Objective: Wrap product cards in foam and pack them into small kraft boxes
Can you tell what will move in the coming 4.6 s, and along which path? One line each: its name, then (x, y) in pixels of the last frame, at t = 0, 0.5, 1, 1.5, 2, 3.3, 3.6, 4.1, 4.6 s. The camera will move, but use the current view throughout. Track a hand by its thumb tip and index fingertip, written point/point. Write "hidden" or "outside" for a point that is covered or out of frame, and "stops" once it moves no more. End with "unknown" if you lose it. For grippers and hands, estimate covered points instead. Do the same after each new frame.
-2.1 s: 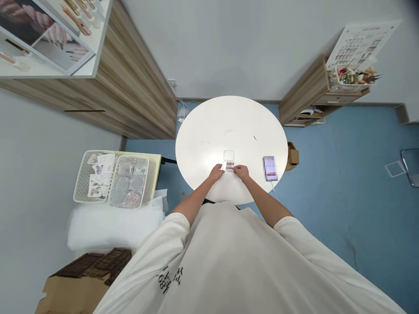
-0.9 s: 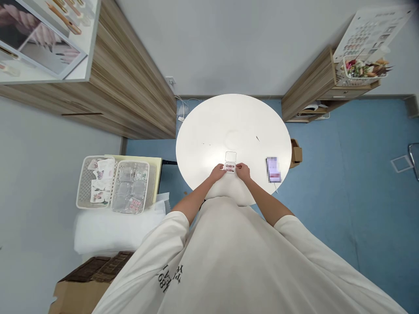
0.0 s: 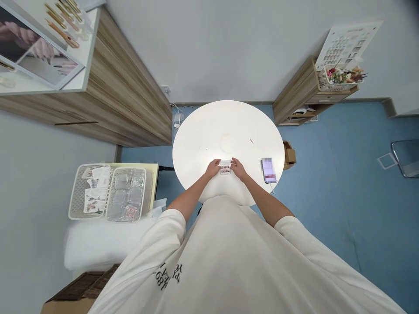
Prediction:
small clear plastic case with nail card: (225, 168) (225, 170) (225, 170) (210, 169) (196, 168) stops
left hand: (221, 168)/(222, 161) (220, 181)/(222, 173) (222, 190)/(225, 182) (205, 188)/(209, 180) (191, 188)/(196, 180) (191, 238)/(190, 224) (173, 249)/(172, 234) (149, 255)/(144, 242) (139, 260)/(133, 245)
right hand: (231, 168)/(232, 158) (232, 179)/(230, 171) (232, 187)/(228, 175) (216, 186)/(214, 174) (203, 186)/(201, 172) (216, 226)/(213, 215) (197, 237)/(195, 226) (165, 253)/(165, 242) (155, 254)/(155, 244)

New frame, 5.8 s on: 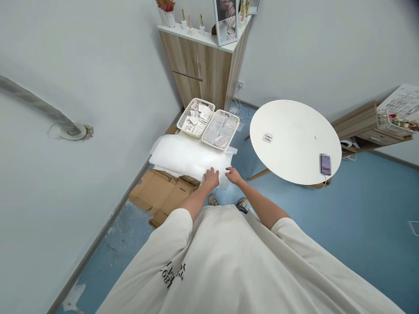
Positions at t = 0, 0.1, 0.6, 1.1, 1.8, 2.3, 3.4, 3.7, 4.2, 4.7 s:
small clear plastic case with nail card: (268, 138) (268, 138) (268, 138) (268, 138) (268, 138) (268, 138) (270, 137) (274, 137) (287, 146) (287, 145)
white foam sheet: (213, 167) (213, 168) (217, 163) (247, 156) (279, 146) hidden (286, 140) stops
left hand: (217, 181)/(218, 171) (216, 178)/(216, 170) (227, 181)/(233, 173) (246, 172)/(250, 161) (280, 157)/(279, 151) (284, 157)/(284, 152) (268, 139)/(272, 137) (273, 140)/(277, 137) (285, 148)/(289, 144) (285, 147)/(288, 143)
right hand: (226, 173)/(225, 169) (227, 174)/(226, 170) (231, 163)/(228, 159) (262, 158)/(261, 151) (295, 148)/(298, 144) unknown

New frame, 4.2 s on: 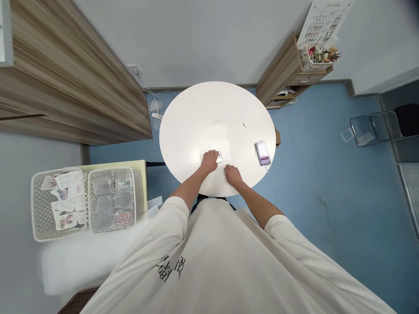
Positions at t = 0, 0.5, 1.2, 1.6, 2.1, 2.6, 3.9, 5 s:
white foam sheet: (215, 146) (215, 146) (215, 148) (215, 147) (215, 147) (215, 148) (216, 151) (216, 156)
left hand: (215, 163)/(218, 156) (215, 163)/(216, 155) (208, 165)/(209, 166) (211, 165)/(215, 161) (213, 164)/(218, 157) (214, 166)/(218, 159) (216, 164)/(216, 158) (215, 175)/(220, 168)
right hand: (229, 175)/(225, 171) (228, 172)/(225, 171) (224, 170)/(224, 166) (225, 158)/(225, 160) (225, 156)/(225, 155) (225, 164)/(220, 162) (220, 160)/(218, 158) (226, 164)/(232, 161)

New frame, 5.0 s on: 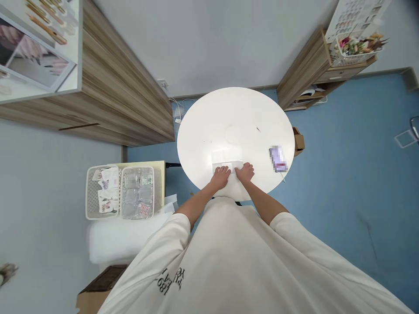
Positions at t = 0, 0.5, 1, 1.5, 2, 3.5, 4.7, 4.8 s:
left hand: (225, 178)/(231, 171) (224, 181)/(230, 173) (220, 175)/(224, 167) (215, 172)/(209, 168) (220, 170)/(217, 169) (222, 175)/(227, 165) (222, 178)/(224, 165) (221, 179)/(225, 166)
right hand: (237, 168)/(244, 166) (238, 168)/(242, 164) (228, 171)/(228, 166) (228, 175)/(226, 166) (231, 177)/(226, 166) (231, 179)/(227, 168) (229, 164)/(229, 160) (230, 165)/(229, 161)

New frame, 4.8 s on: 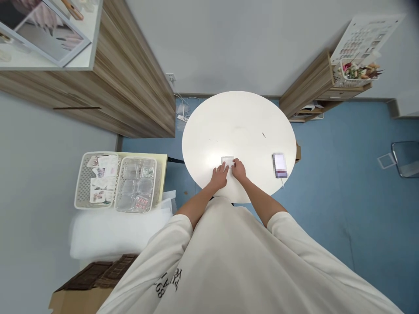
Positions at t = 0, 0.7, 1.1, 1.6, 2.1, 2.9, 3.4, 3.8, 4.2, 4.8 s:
white foam sheet: (227, 162) (203, 156) stops
flat kraft cardboard box blank: (75, 302) (75, 302) (75, 302) (75, 302) (75, 302) (75, 302) (75, 302) (96, 297) (97, 296) outside
left hand: (224, 179)/(229, 167) (202, 172)/(204, 159) (198, 170)/(202, 159) (205, 176)/(206, 164) (219, 206)/(216, 194) (151, 284)/(141, 275) outside outside outside outside
right hand: (234, 166)/(233, 162) (209, 165)/(207, 157) (207, 166)/(207, 158) (221, 173)/(219, 166) (231, 199)/(227, 193) (161, 261)/(155, 257) outside (122, 309)/(116, 303) (120, 307)/(120, 300) outside

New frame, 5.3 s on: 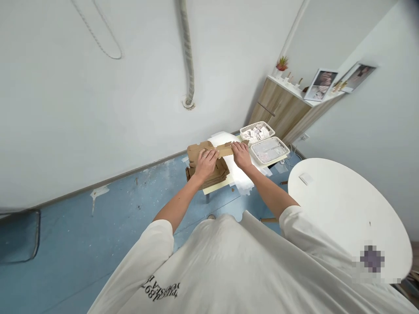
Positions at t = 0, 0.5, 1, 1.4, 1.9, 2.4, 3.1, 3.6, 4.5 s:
flat kraft cardboard box blank: (223, 150) (290, 155) (356, 196) (371, 200) (346, 199) (329, 199) stops
left hand: (215, 161)/(221, 151) (285, 159)/(294, 153) (353, 195)/(363, 192) (363, 193)/(375, 193) (329, 198)/(336, 198) (316, 205)/(324, 204) (323, 204)/(325, 203) (321, 204)/(330, 204) (321, 201)/(329, 202)
right hand: (235, 152)/(230, 143) (308, 159)/(304, 150) (378, 208)/(372, 197) (388, 213)/(390, 202) (350, 216)/(347, 209) (328, 219)/(329, 212) (336, 211)/(333, 210) (350, 206)/(344, 204) (329, 209)/(337, 203)

